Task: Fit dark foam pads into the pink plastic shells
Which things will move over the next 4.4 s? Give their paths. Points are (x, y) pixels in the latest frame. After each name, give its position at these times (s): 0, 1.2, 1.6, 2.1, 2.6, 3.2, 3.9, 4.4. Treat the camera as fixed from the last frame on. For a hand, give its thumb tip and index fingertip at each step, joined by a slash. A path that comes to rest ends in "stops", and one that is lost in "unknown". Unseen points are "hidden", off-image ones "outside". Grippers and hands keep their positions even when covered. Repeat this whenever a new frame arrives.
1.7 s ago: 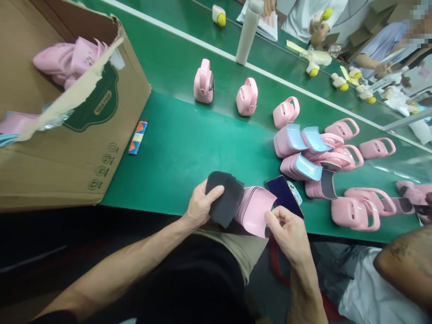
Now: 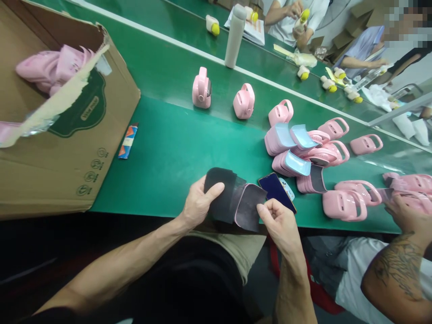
stack of dark foam pads: (223, 193) (224, 204) (222, 203) (222, 204) (221, 208) (219, 205) stops
left hand: (225, 183)/(225, 176) (225, 194)/(228, 188) (223, 193)/(225, 188) (223, 194)/(226, 188) (223, 198)/(226, 193) (221, 195)/(223, 190) (221, 193)/(222, 189) (219, 192)/(220, 188)
right hand: (258, 204)/(266, 218) (251, 202)/(264, 185) (253, 200)/(262, 186) (251, 205)/(263, 185) (250, 216)/(264, 188) (255, 215)/(266, 190) (251, 218)/(266, 187) (246, 199)/(263, 179)

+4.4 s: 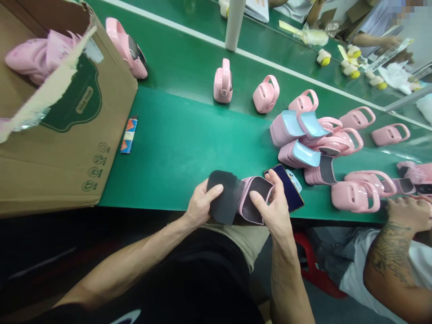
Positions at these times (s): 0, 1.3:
stack of dark foam pads: (223, 196) (152, 179)
stack of pink plastic shells: (255, 199) (250, 206)
left hand: (224, 185)/(225, 181) (141, 174)/(148, 166)

